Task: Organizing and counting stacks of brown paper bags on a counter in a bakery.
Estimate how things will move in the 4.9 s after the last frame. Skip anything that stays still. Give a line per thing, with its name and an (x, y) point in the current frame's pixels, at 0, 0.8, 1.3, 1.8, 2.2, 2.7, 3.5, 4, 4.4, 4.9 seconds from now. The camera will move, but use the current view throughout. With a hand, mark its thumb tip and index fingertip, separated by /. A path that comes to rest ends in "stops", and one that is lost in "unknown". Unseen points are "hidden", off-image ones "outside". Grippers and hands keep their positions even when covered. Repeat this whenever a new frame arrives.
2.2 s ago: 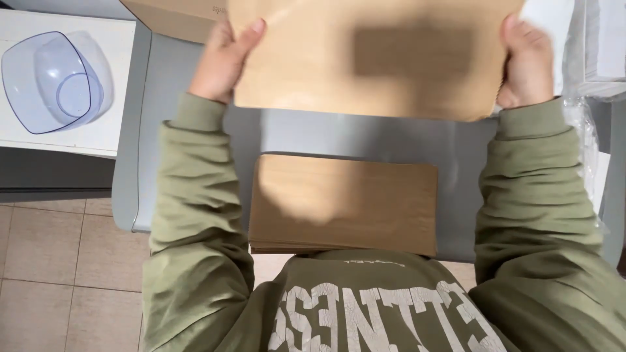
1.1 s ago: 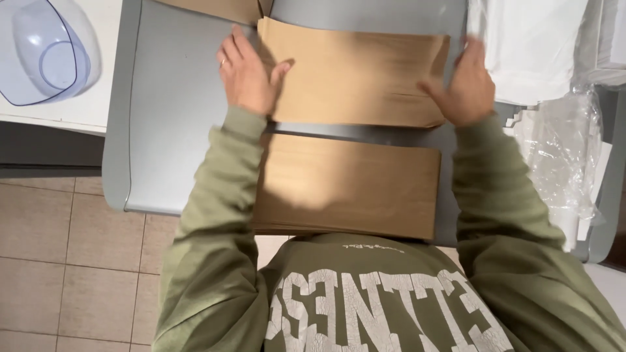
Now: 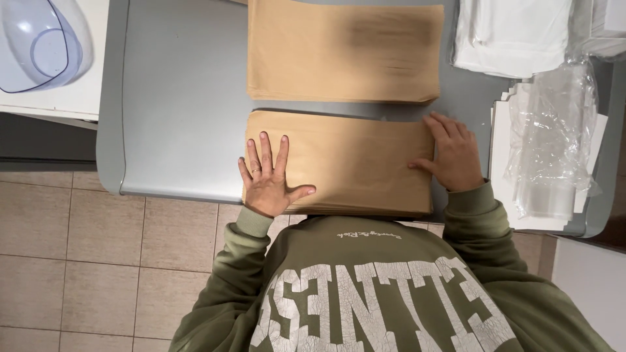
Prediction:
brown paper bag: (338, 161) (342, 163) (343, 162) (363, 45) (346, 39) stops
left hand: (316, 193)/(283, 138) (314, 192)/(281, 139) (301, 176)/(242, 130) (252, 44)/(253, 48) (260, 30)/(245, 36) (305, 120)/(295, 89) (301, 170)/(289, 106) (396, 139)/(410, 116) (398, 124)/(403, 118) (396, 124)/(407, 110)
right hand: (411, 164)/(426, 121) (408, 165)/(419, 135) (435, 156)/(434, 154) (477, 41)/(493, 23) (429, 44)/(457, 24) (415, 124)/(427, 103) (410, 146)/(423, 117) (422, 138)/(430, 131) (423, 141)/(421, 134) (424, 135)/(426, 131)

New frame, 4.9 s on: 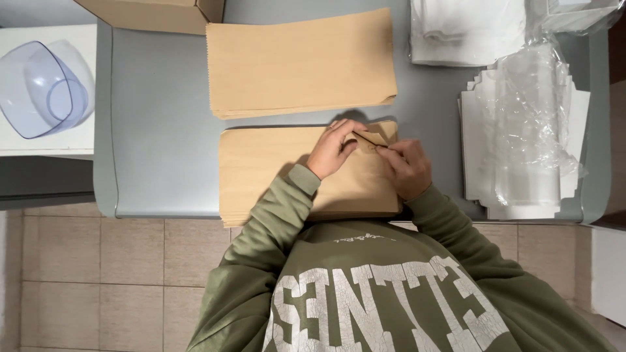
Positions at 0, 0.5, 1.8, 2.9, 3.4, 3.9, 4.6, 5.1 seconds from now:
brown paper bag: (309, 172) (334, 155) (301, 54) (301, 54) hidden hidden hidden hidden
brown paper bag: hidden hidden (312, 164) (320, 141) (292, 37) (300, 48) (295, 52) (295, 52)
left hand: (356, 144)/(363, 130) (335, 144)/(328, 107) (298, 137)/(283, 109) (243, 136)/(192, 112) (213, 68)/(211, 73) (230, 71)/(195, 65) (277, 161)/(261, 114) (278, 163)/(262, 118)
right hand: (384, 151)/(383, 148) (400, 114)/(404, 114) (378, 142)/(388, 106) (405, 118)/(403, 105) (377, 33)/(390, 5) (376, 51)/(398, 22) (378, 143)/(387, 111) (377, 142)/(382, 125)

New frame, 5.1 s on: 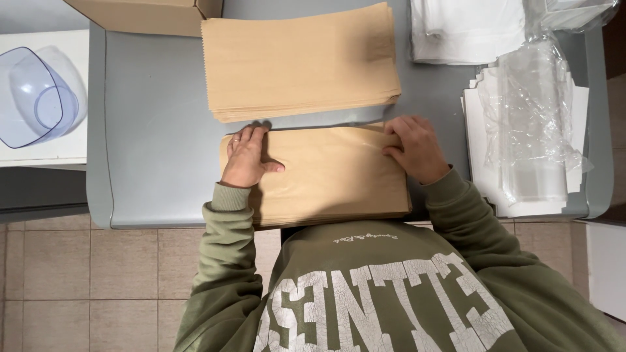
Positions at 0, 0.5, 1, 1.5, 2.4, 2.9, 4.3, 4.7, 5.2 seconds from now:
brown paper bag: (315, 173) (315, 174) (316, 176) (316, 178) (310, 182) (311, 182) (302, 59) (309, 63) (309, 63)
left hand: (283, 171)/(267, 126) (302, 161)/(300, 118) (375, 142)/(371, 134) (360, 162)/(372, 123) (339, 186)/(337, 177) (354, 165)/(349, 157) (253, 81)/(225, 56) (346, 177)/(341, 131) (341, 181)/(343, 127)
right hand: (384, 150)/(389, 133) (399, 150)/(401, 152) (394, 152)/(401, 149) (387, 177)/(385, 173) (387, 153)/(393, 134) (381, 193)/(383, 160) (376, 92)/(389, 75) (381, 167)/(394, 124) (378, 158)/(389, 130)

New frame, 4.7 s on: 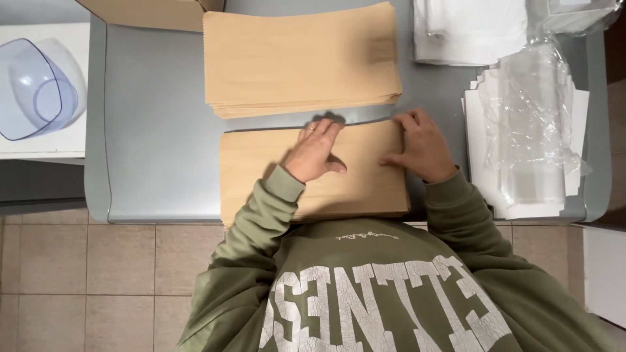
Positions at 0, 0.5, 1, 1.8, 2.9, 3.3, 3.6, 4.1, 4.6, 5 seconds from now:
brown paper bag: (313, 171) (312, 172) (323, 161) (328, 162) (357, 175) (357, 173) (359, 172) (358, 172) (357, 171) (376, 144)
left hand: (346, 170)/(342, 124) (340, 174)/(344, 120) (376, 127)/(380, 112) (387, 131)/(390, 122) (374, 135)/(376, 131) (369, 128)/(369, 127) (370, 129)/(371, 127) (406, 130)/(410, 124) (307, 160)/(302, 139) (251, 161)/(259, 148)
right hand: (381, 161)/(395, 119) (378, 152)/(390, 125) (390, 131)/(403, 122) (396, 148)/(399, 133) (432, 135)/(440, 122) (412, 148)/(430, 118) (415, 145)/(433, 115) (410, 145)/(424, 139) (424, 146)/(431, 139) (470, 93)/(473, 84)

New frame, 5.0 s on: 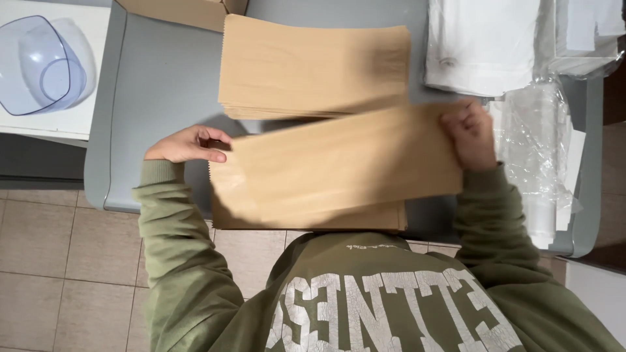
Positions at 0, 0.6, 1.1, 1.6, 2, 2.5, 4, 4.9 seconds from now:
brown paper bag: (347, 159) (317, 68) (309, 60) (309, 60) hidden hidden hidden hidden
brown paper bag: (293, 196) (300, 194) (301, 191) (300, 127) (315, 67) (310, 62) (310, 62) hidden
brown paper bag: hidden hidden hidden (313, 182) (313, 182) (313, 182) (315, 149) (313, 57)
left hand: (226, 163)/(236, 151) (225, 180)/(205, 158) (227, 185)/(221, 181) (217, 108)/(204, 93) (234, 59)/(214, 46) (269, 90)/(258, 67) (229, 165)/(224, 148) (234, 77)/(216, 79)
right hand: (442, 122)/(445, 114) (402, 46)/(408, 43) (361, 104)/(369, 82) (398, 123)/(401, 103) (394, 72)/(418, 56) (385, 151)/(398, 136) (403, 159)/(404, 147) (388, 57)/(410, 38)

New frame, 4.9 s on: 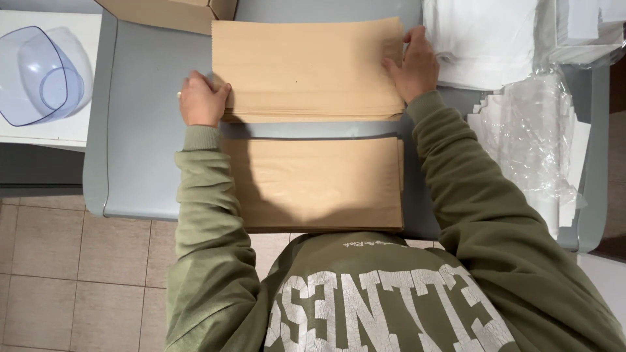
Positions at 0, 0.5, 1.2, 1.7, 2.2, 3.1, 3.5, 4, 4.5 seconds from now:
brown paper bag: (311, 183) (311, 183) (310, 189) (322, 173) (309, 56) (304, 62) stops
left hand: (230, 88)/(212, 90) (334, 186)/(328, 136) (335, 189)/(323, 149) (244, 163)/(234, 148) (219, 60)/(203, 52) (316, 179)/(303, 126) (315, 185)/(301, 131) stops
right hand: (386, 61)/(408, 41) (379, 172)/(392, 141) (380, 175)/(384, 168) (424, 141)/(428, 136) (393, 58)/(415, 38) (385, 163)/(394, 132) (384, 165)/(392, 140) stops

